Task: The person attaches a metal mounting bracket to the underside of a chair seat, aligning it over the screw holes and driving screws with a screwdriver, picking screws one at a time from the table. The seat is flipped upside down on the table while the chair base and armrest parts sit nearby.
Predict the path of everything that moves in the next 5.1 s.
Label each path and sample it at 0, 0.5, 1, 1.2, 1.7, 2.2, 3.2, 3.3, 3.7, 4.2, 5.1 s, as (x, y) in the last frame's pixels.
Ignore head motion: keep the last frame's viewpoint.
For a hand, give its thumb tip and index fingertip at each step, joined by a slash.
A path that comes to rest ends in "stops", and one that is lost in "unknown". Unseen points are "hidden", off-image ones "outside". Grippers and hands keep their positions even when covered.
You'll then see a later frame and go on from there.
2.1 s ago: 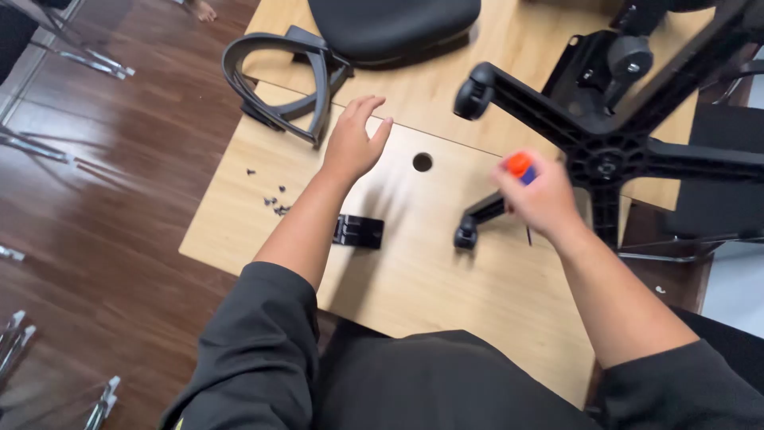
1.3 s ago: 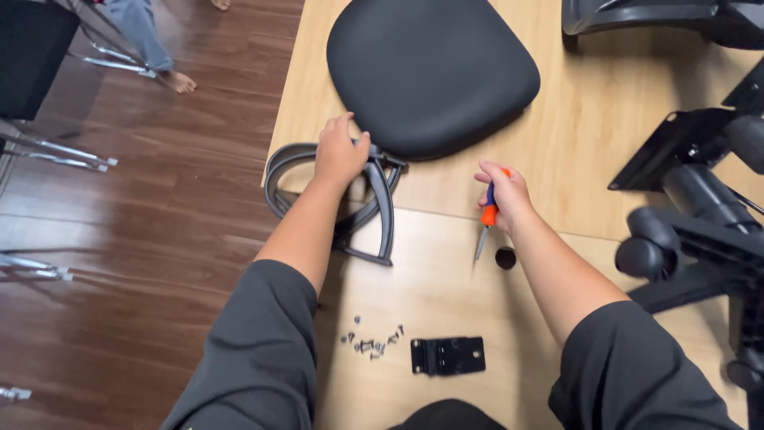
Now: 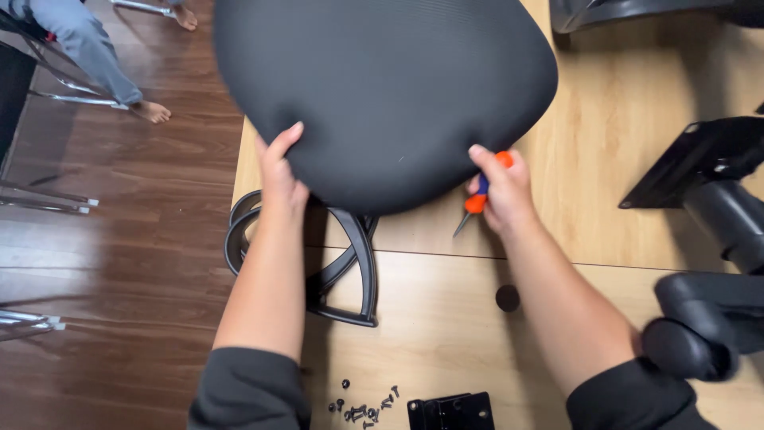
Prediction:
orange and blue screwdriver: (477, 199) (538, 395) outside outside outside hidden hidden hidden outside outside outside
black padded chair seat: (384, 84) outside hidden hidden hidden outside outside outside outside outside outside
left hand: (298, 128)/(279, 107) (101, 353)/(153, 263) outside unknown
right hand: (475, 149)/(483, 150) (504, 374)/(524, 322) outside outside outside outside outside outside outside outside outside

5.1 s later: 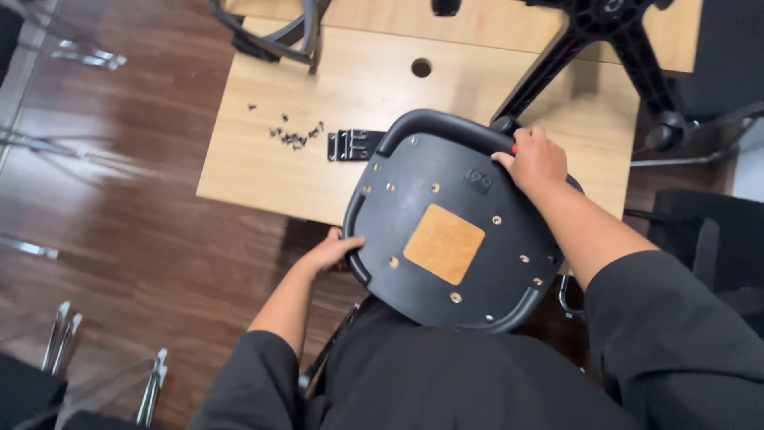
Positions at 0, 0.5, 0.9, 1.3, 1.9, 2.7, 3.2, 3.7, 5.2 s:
orange and blue screwdriver: (516, 149) (527, 157) (520, 151) (517, 144) (566, 178) (512, 186) (519, 199) (475, 196) (405, 183)
black padded chair seat: (460, 222) (461, 225) (459, 224) (462, 221) (466, 216) (475, 201) stops
black metal mounting bracket: (356, 145) (356, 145) (356, 145) (356, 145) (356, 145) (356, 148) (345, 124) (417, 158) (368, 177)
black five-legged chair base with casters: (611, 6) (611, 6) (611, 6) (595, 16) (590, 21) (560, 51) stops
left hand: (363, 237)/(351, 232) (373, 249)/(363, 264) (373, 253)/(366, 269) (380, 254)/(373, 271) (386, 254)/(380, 265) (350, 168)/(350, 133) (343, 153)/(334, 124) (406, 192)/(419, 142) (379, 192)/(366, 183)
right hand: (494, 158)/(518, 141) (503, 159)/(526, 139) (498, 155)/(517, 135) (497, 150)/(513, 127) (548, 133)/(567, 133) (494, 179)/(510, 162) (501, 182)/(507, 176) (453, 168)/(449, 169) (390, 187)/(407, 176)

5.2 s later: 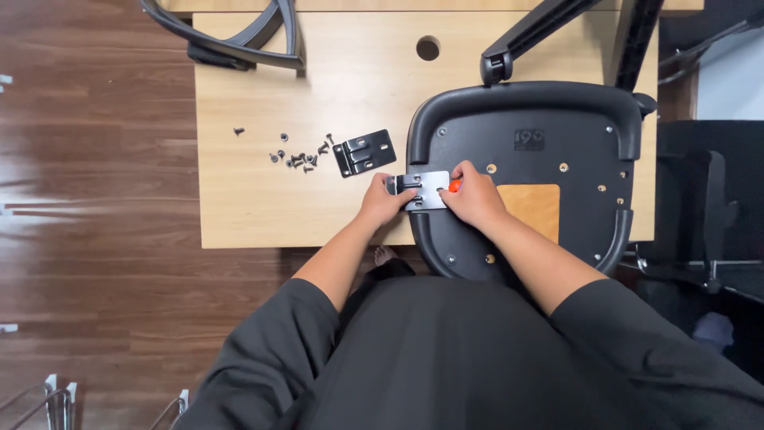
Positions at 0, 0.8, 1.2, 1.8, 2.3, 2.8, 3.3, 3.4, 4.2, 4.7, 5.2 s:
black metal mounting bracket: (419, 190) (419, 183) (418, 184) (417, 183) (414, 182) (417, 180) (418, 180) (421, 180) (427, 180) (433, 180) (451, 182)
small black screw: hidden hidden hidden hidden hidden hidden (394, 157) (413, 169) hidden hidden hidden
left hand: (416, 192)/(392, 180) (417, 188)/(390, 174) (416, 187)/(390, 174) (415, 186)/(391, 173) (368, 159)/(351, 152) (303, 151)/(301, 147) (394, 158)/(395, 151) (413, 170)/(412, 162) (425, 178)/(416, 168) (418, 176)/(430, 162) (423, 176)/(433, 157)
right hand: (441, 193)/(457, 177) (440, 206)/(442, 164) (438, 207)/(441, 164) (439, 207)/(440, 163) (439, 206)/(440, 164) (441, 206)/(443, 163) (440, 206)/(442, 164) (439, 206)/(442, 164) (441, 206)/(443, 163) stops

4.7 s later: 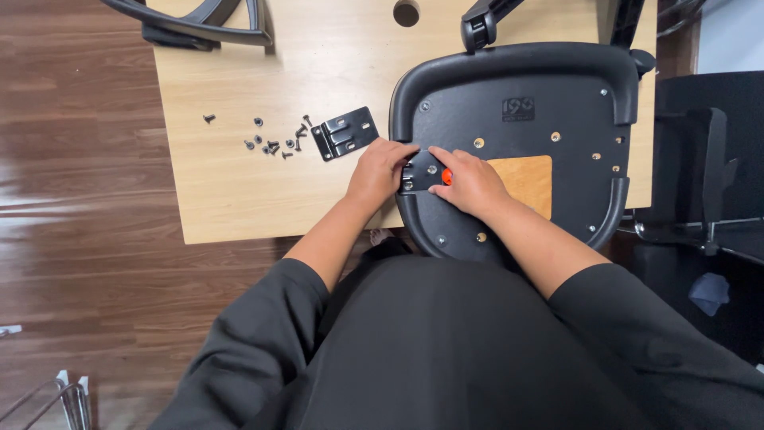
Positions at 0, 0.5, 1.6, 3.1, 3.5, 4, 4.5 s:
orange and blue screwdriver: (448, 177) (448, 175) (463, 151) (424, 152) (433, 151) (444, 155) (461, 155)
left hand: (403, 163)/(415, 148) (409, 163)/(417, 143) (403, 173)/(385, 160) stops
right hand: (432, 192)/(432, 148) (436, 190)/(435, 147) (453, 148)/(467, 122) (420, 156)/(433, 134) (435, 149)/(450, 128) (453, 152)/(468, 135) (483, 144)/(497, 140)

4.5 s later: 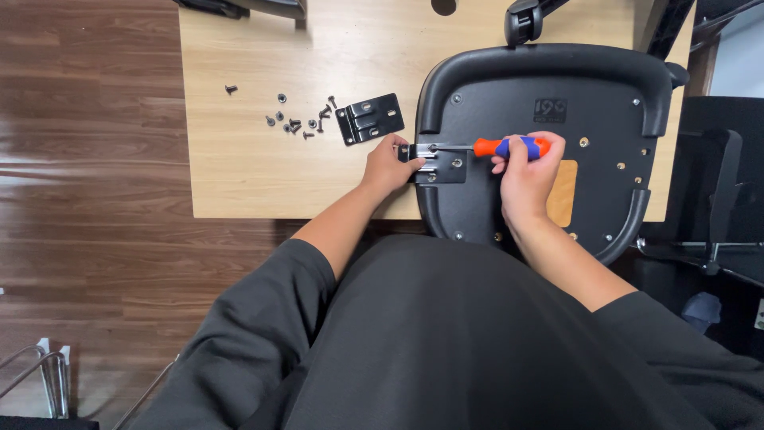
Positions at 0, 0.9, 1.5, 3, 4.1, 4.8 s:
orange and blue screwdriver: (491, 147) (449, 140) (433, 143) (437, 140) (427, 144) (428, 141)
right hand: (514, 137)/(529, 134) (452, 148)/(458, 130) (437, 150)/(428, 126) (427, 135)/(458, 125) (427, 149)/(424, 123) (421, 136)/(437, 126)

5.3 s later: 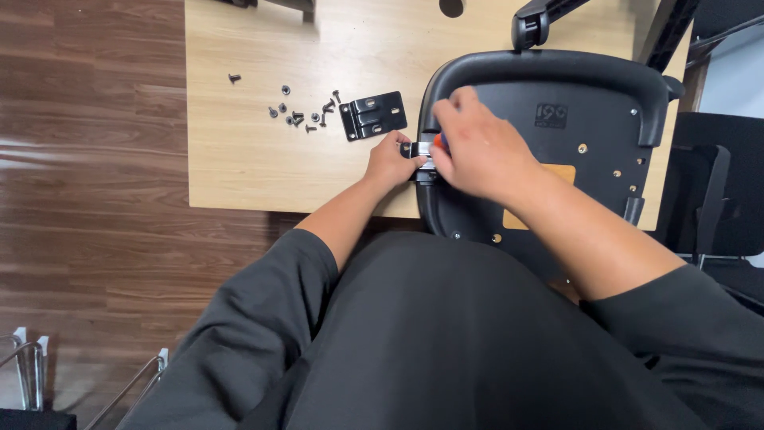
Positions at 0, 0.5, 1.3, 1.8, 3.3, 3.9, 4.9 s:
orange and blue screwdriver: (439, 141) (439, 144) hidden hidden hidden (468, 118) (489, 152)
black metal mounting bracket: (429, 161) (432, 162) (431, 163) (428, 161) (427, 160) (436, 163) (445, 153)
left hand: (425, 160)/(405, 146) (425, 159)/(406, 146) (425, 160)/(406, 146) (425, 160)/(406, 146) (424, 158)/(406, 145) (425, 159)/(405, 146) (451, 180)/(458, 134)
right hand: (433, 148)/(439, 118) (438, 129)/(460, 120) (433, 129)/(452, 115) (426, 126)/(446, 118) (429, 135)/(443, 114) (461, 118)/(487, 98) (470, 160)/(488, 149)

